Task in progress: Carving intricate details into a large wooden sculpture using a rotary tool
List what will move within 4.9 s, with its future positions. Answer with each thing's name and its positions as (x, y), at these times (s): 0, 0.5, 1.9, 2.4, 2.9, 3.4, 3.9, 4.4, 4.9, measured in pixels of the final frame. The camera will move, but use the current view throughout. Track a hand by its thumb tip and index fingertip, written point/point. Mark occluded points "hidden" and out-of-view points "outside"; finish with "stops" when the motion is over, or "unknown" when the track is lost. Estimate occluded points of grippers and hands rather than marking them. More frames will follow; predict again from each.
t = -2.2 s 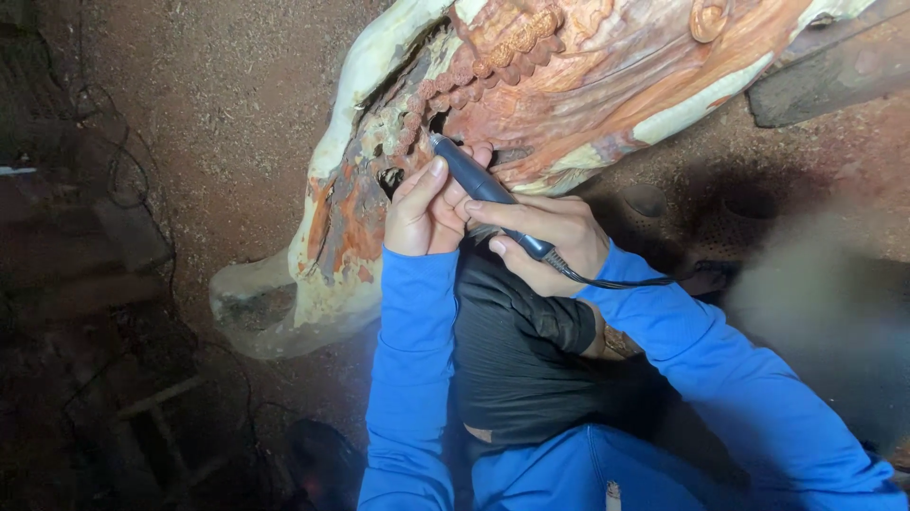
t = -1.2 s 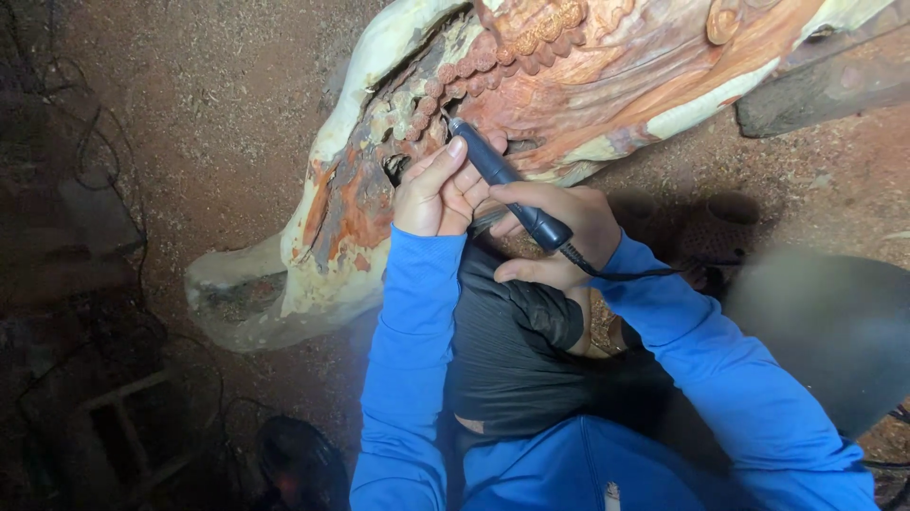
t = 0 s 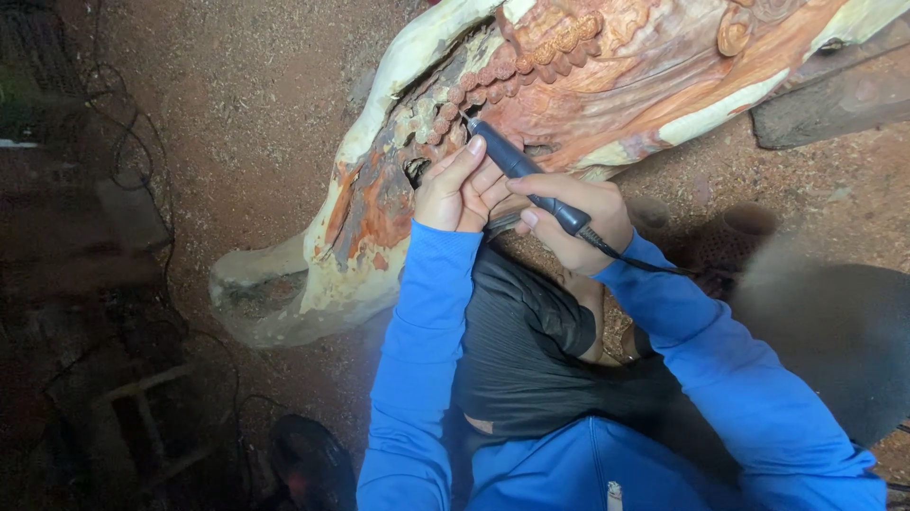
dark corded rotary tool: (526, 176) (509, 185) (515, 180) (509, 187) (513, 183) (520, 193) (514, 178) stops
left hand: (488, 142)/(499, 138) (480, 144)/(499, 135) (497, 127)/(512, 116) stops
right hand: (526, 207)/(513, 184) (506, 223)/(490, 209) (494, 226)/(477, 215) (498, 227)/(481, 220) (499, 227)/(485, 221) (503, 237)/(490, 224) (502, 223)/(494, 211) stops

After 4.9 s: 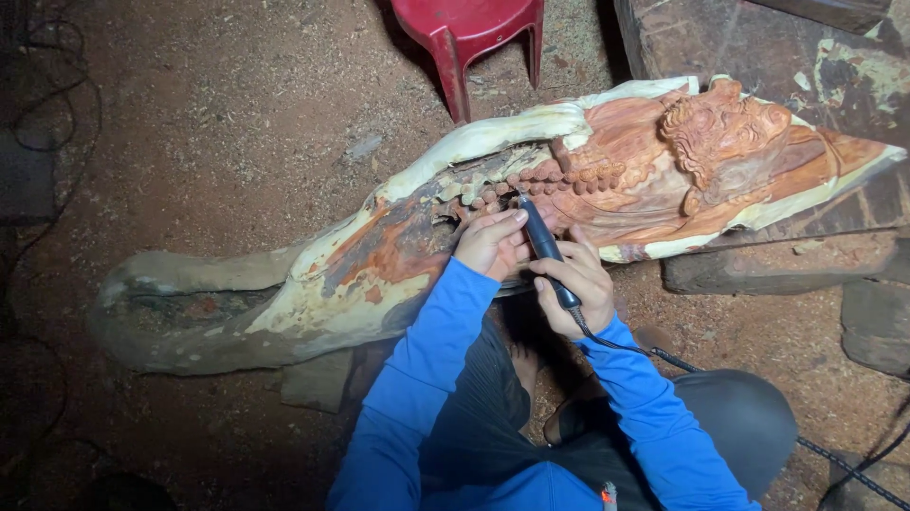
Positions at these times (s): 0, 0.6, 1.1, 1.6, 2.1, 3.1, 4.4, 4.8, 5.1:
dark corded rotary tool: (547, 251) (547, 249) (547, 249) (550, 249) (550, 248) (550, 248) (530, 250) (523, 246) (521, 246)
right hand: (538, 277)/(532, 268) (536, 275)/(529, 266) (538, 276)/(532, 267) (540, 277)/(533, 268) (540, 275)/(532, 265) (540, 275)/(534, 267) (510, 276)/(506, 267) (505, 274)/(500, 265) (503, 274)/(498, 265)

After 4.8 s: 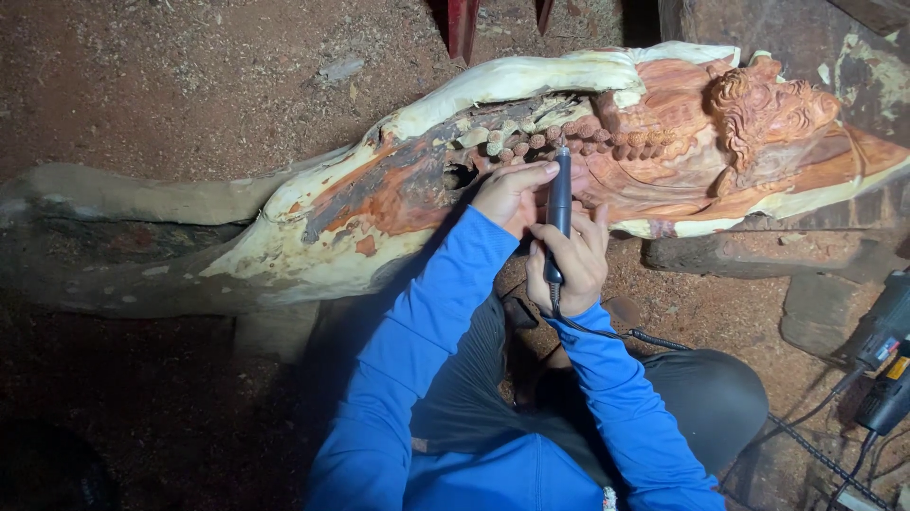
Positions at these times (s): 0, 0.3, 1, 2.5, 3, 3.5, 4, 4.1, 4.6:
dark corded rotary tool: (559, 213) (559, 213) (564, 216) (569, 219) (574, 218) stops
right hand: (536, 242)/(533, 232) (535, 241)/(532, 231) (543, 244)/(540, 234) (553, 244)/(546, 234) (558, 244)/(552, 235) (561, 245)/(555, 237) stops

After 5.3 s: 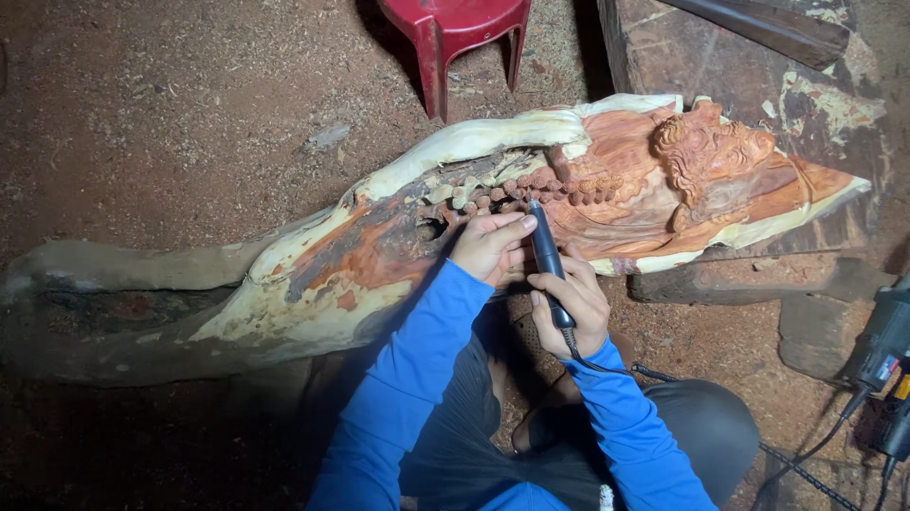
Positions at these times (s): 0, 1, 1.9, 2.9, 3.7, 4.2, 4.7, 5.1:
dark corded rotary tool: (549, 263) (542, 260) (513, 259) (520, 260) (526, 265) (580, 321) (580, 336) (558, 311)
left hand: (547, 218)/(547, 212) (544, 214)/(545, 209) (528, 211)/(542, 212) (537, 216)/(546, 212) (531, 222)/(526, 219) unknown
right hand: (534, 291)/(530, 281) (523, 286)/(519, 277) (490, 282)/(481, 270) (496, 285)/(488, 273) (507, 283)/(499, 275) (556, 341)/(553, 333) (564, 363)/(552, 347) (535, 353)/(534, 321)

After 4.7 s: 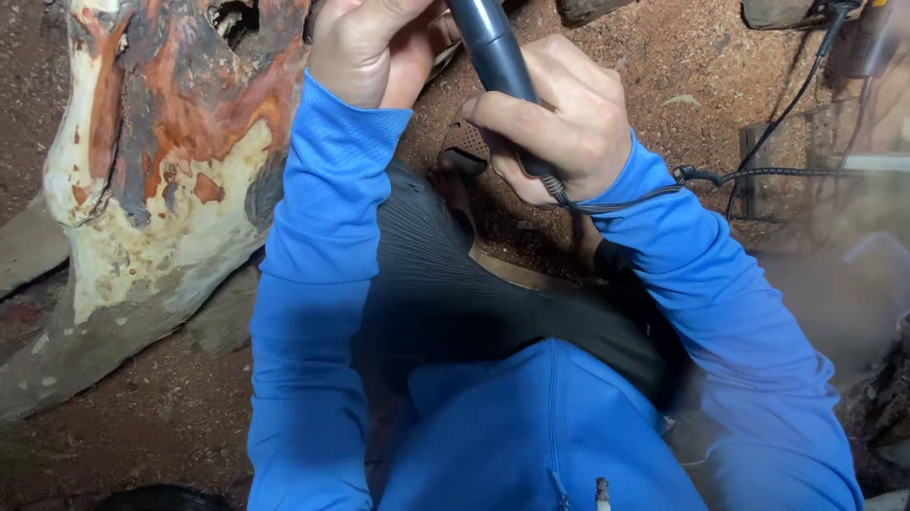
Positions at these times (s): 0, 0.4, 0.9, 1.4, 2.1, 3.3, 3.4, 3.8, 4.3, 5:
dark corded rotary tool: (502, 68) (461, 52) (418, 2) outside outside outside outside outside outside outside
right hand: (494, 123)/(469, 110) (452, 132)/(427, 82) (409, 70)/(388, 30) (407, 54)/(385, 24) (397, 52)/(376, 27) (399, 50)/(380, 26) (399, 48)/(379, 25) (404, 46)/(384, 24) (410, 41)/(392, 21) (411, 39)/(391, 24)

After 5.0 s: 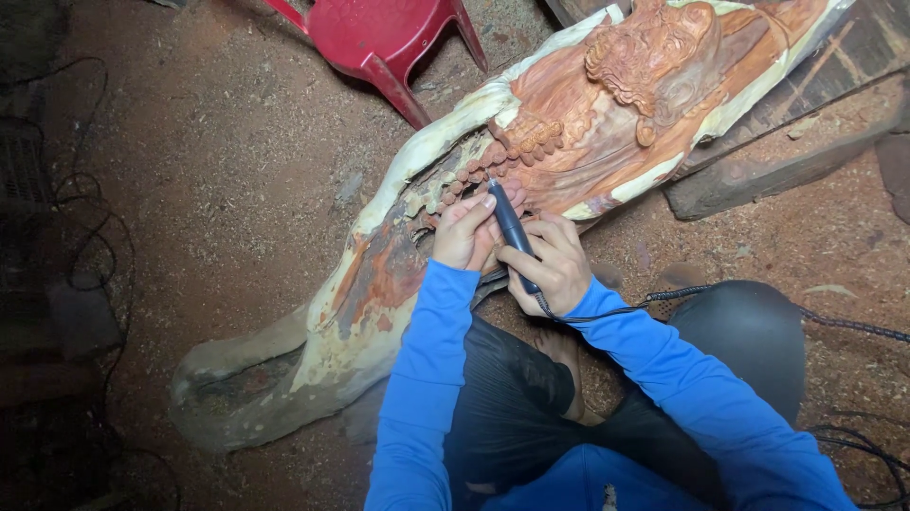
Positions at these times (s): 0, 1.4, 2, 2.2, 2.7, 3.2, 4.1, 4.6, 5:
dark corded rotary tool: (513, 236) (516, 232) (518, 235) (518, 234) (521, 234) (542, 229) (531, 238) (519, 230) (520, 229)
left hand: (497, 196)/(510, 188) (500, 194)/(513, 188) (501, 195)/(512, 188) (501, 196)/(512, 189) (505, 195)/(514, 186) (514, 192)/(519, 185) (521, 192)/(525, 183) (525, 183)/(530, 176) (525, 182)/(530, 176)
right hand: (508, 264)/(497, 256) (510, 262)/(500, 255) (514, 264)/(502, 256) (514, 263)/(502, 257) (515, 263)/(506, 255) (534, 262)/(522, 247) (516, 271)/(507, 253) (496, 268)/(488, 254) (497, 268)/(488, 256)

